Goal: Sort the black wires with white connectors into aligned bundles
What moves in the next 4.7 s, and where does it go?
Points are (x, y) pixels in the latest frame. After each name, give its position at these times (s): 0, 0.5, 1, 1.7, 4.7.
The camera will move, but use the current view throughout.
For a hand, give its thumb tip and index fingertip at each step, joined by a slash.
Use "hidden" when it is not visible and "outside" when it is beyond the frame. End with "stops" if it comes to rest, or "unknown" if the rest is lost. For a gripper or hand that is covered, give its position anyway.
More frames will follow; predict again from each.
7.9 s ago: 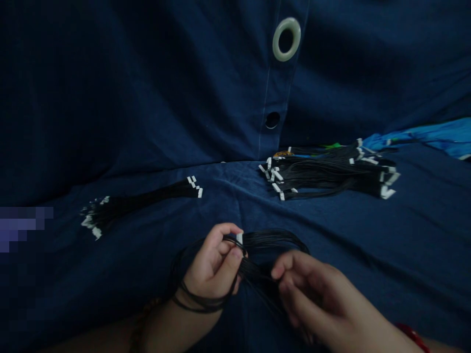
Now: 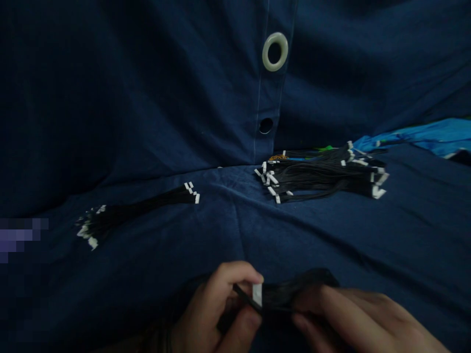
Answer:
black wire bundle with white connector: (280, 294) (261, 270) (258, 265) (259, 265) (263, 265)
left hand: (251, 314)/(257, 283) (254, 259)/(244, 251) (248, 251)/(239, 243) (252, 254)/(241, 246) (245, 252)/(240, 240)

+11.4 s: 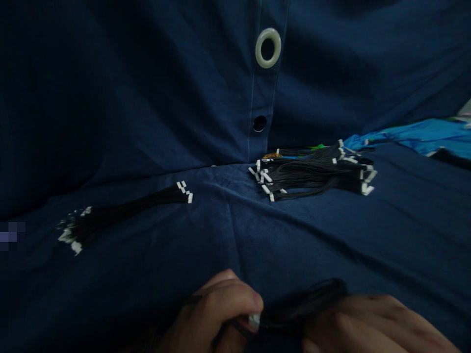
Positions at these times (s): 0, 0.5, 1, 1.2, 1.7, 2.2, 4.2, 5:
black wire bundle with white connector: hidden hidden (274, 284) (257, 301) (269, 244) (262, 250) (266, 259) (311, 178)

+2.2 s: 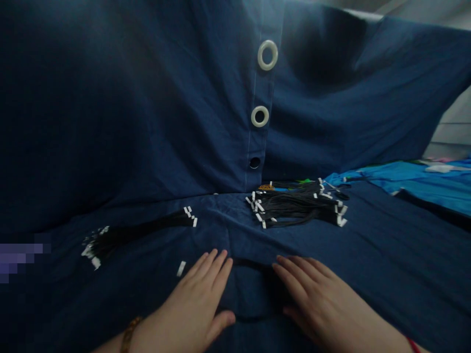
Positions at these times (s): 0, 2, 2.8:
black wire bundle with white connector: (254, 267) (257, 276) (297, 209)
left hand: (228, 311)/(237, 263) (235, 314)/(239, 283) unknown
right hand: (294, 296)/(275, 269) (280, 256)/(284, 252) (289, 196)/(287, 191)

